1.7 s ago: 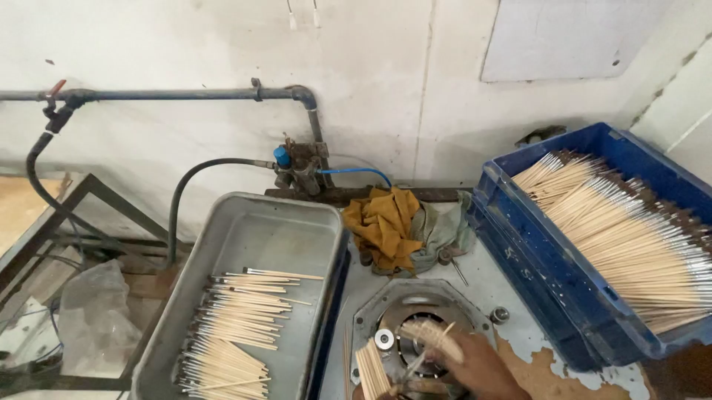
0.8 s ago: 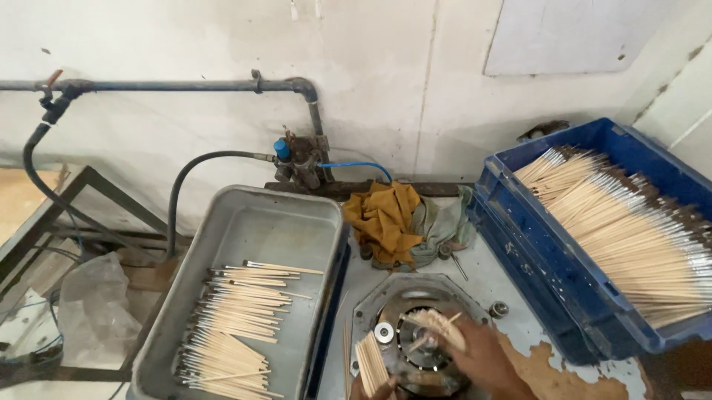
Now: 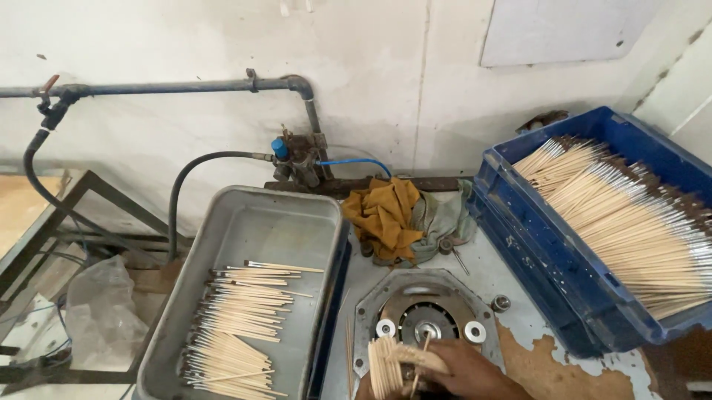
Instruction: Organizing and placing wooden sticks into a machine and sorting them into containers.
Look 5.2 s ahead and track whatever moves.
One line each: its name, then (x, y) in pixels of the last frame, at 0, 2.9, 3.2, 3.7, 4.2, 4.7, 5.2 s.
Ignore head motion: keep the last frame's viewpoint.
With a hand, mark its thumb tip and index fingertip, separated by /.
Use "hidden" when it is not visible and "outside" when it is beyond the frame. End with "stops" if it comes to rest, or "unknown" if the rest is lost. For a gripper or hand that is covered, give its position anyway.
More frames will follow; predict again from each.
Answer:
large bundle of wooden paintbrushes: (385, 371) (374, 367) (370, 373) (374, 367) (376, 376) (378, 370) (377, 366)
small bunch of wooden paintbrushes: (432, 362) (436, 329) (432, 337) (455, 330) (437, 339) (439, 336) (445, 324)
left hand: (391, 365)/(385, 359) (396, 377)/(388, 365) (396, 379)/(388, 369) (393, 375)/(389, 359) (398, 386)/(393, 367) (394, 376)/(393, 367) (401, 381)/(395, 370)
right hand: (419, 372)/(420, 365) (440, 333)/(433, 323) (431, 343)/(430, 329) (436, 333)/(441, 320) (429, 344)/(428, 326) (441, 340)/(435, 331) (447, 332)/(444, 311)

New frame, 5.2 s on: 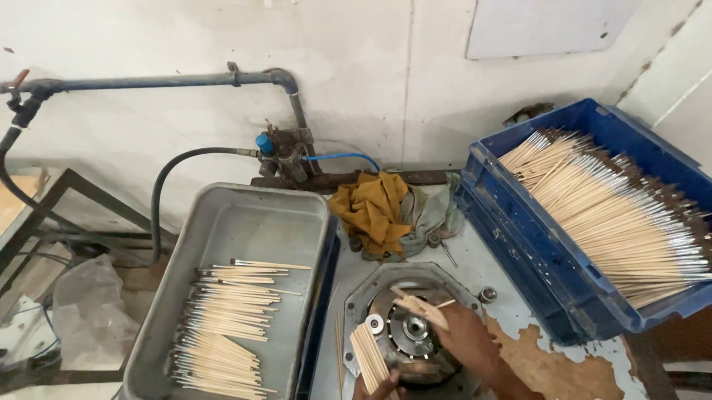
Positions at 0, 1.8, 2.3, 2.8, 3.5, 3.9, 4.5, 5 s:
large bundle of wooden paintbrushes: (370, 360) hidden hidden (371, 383) (375, 393) (381, 393) (356, 384) (363, 398)
small bunch of wooden paintbrushes: (437, 318) (600, 214) hidden hidden hidden hidden hidden hidden
right hand: (439, 326)/(436, 305) (617, 222)/(602, 200) (559, 216)/(549, 174) (534, 202)/(522, 184) (622, 252)/(579, 234) (492, 330)/(481, 322) (440, 333)/(429, 324) (413, 334)/(408, 337)

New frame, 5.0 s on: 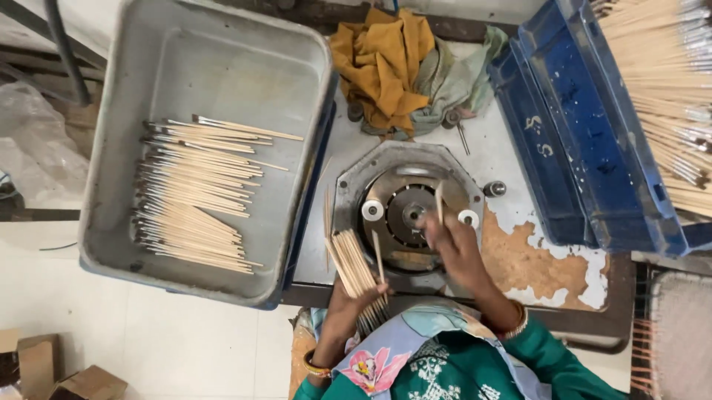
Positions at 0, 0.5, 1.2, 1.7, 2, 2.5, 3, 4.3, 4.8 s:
large bundle of wooden paintbrushes: (358, 278) (362, 273) (364, 262) (360, 270) (361, 261) (359, 271) (364, 268) (370, 265) (362, 266)
small bunch of wooden paintbrushes: (439, 211) (423, 213) (433, 208) (423, 232) (446, 211) (433, 215) (426, 212) (404, 251) (418, 213)
left hand: (383, 285)/(379, 275) (372, 267)/(369, 257) (380, 257)/(370, 242) (381, 270)/(374, 260) (378, 257)/(373, 248) (377, 267)/(373, 256) (371, 258)/(367, 248) (393, 269)/(386, 252) (372, 261)/(368, 252)
right hand: (425, 227)/(416, 227) (431, 218)/(425, 207) (444, 219)/(436, 211) (412, 241)/(408, 226) (444, 222)/(437, 211) (420, 226)/(413, 219) (436, 215)/(428, 200) (409, 256)/(403, 239) (432, 215)/(421, 202)

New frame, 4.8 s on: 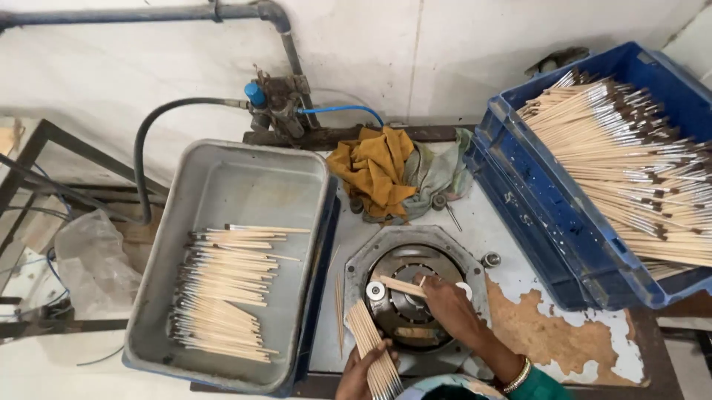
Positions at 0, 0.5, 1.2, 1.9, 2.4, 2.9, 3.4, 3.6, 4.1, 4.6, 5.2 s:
small bunch of wooden paintbrushes: (417, 291) (434, 296) (408, 332) (420, 300) (418, 292) (406, 334) (416, 293) (421, 294) (419, 290) (406, 335) (415, 294)
left hand: (381, 344)/(378, 335) (387, 333)/(383, 324) (401, 349)/(394, 330) (391, 348)/(382, 332) (390, 345)/(382, 334) (401, 354)/(394, 333) (382, 346)/(378, 337) (389, 345)/(382, 335) (390, 344)/(386, 334) (397, 349)/(391, 336) (384, 348)/(380, 337)
right hand: (430, 292)/(419, 281) (433, 309)/(432, 295) (412, 333)/(402, 311) (417, 310)/(406, 290) (432, 296)/(424, 280) (412, 340)/(407, 320) (426, 297)/(419, 285) (423, 305)/(422, 285) (433, 295)/(422, 278) (408, 341)/(404, 324) (428, 299)/(418, 281)

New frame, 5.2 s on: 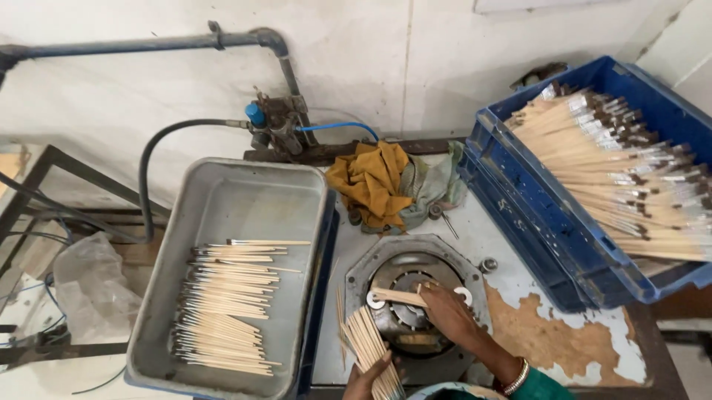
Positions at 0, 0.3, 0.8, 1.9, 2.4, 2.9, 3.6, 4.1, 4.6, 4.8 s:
large bundle of wooden paintbrushes: (372, 352) (381, 349) (392, 354) (384, 349) (369, 351) (376, 345) (381, 350) (373, 350) (373, 352) (381, 349)
small bunch of wooden paintbrushes: (415, 299) (410, 340) (418, 339) (422, 333) (418, 302) (427, 290) (415, 336) (426, 295) (420, 313) (421, 334)
left hand: (386, 355)/(383, 344) (401, 358)/(394, 339) (412, 365)/(404, 338) (399, 353)/(391, 333) (388, 357)/(383, 344) (391, 348)/(384, 336) (400, 357)/(394, 334) (391, 349)/(388, 343) (394, 354)/(388, 349) (398, 354)/(395, 343)
right hand: (427, 303)/(417, 286) (408, 338)/(391, 326) (416, 349)/(421, 337) (428, 340)/(418, 319) (430, 303)/(420, 287) (439, 301)/(430, 291) (420, 343)/(410, 324) (437, 296)/(435, 288) (420, 325)/(412, 298) (431, 342)/(425, 325)

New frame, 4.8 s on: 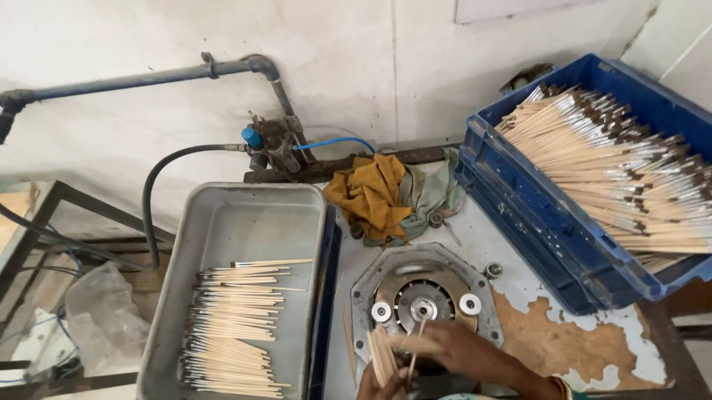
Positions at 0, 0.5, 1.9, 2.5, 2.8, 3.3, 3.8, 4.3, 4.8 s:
small bunch of wooden paintbrushes: (422, 346) (418, 315) (424, 306) (413, 355) (421, 312) (413, 336) (420, 310) (425, 332) (416, 311)
right hand: (432, 353)/(425, 335) (430, 315)/(421, 300) (435, 311)/(430, 299) (413, 359)/(409, 346) (435, 309)/(428, 299) (418, 352)/(409, 337) (433, 312)/(422, 297) (427, 341)/(421, 328) (429, 316)/(418, 300)

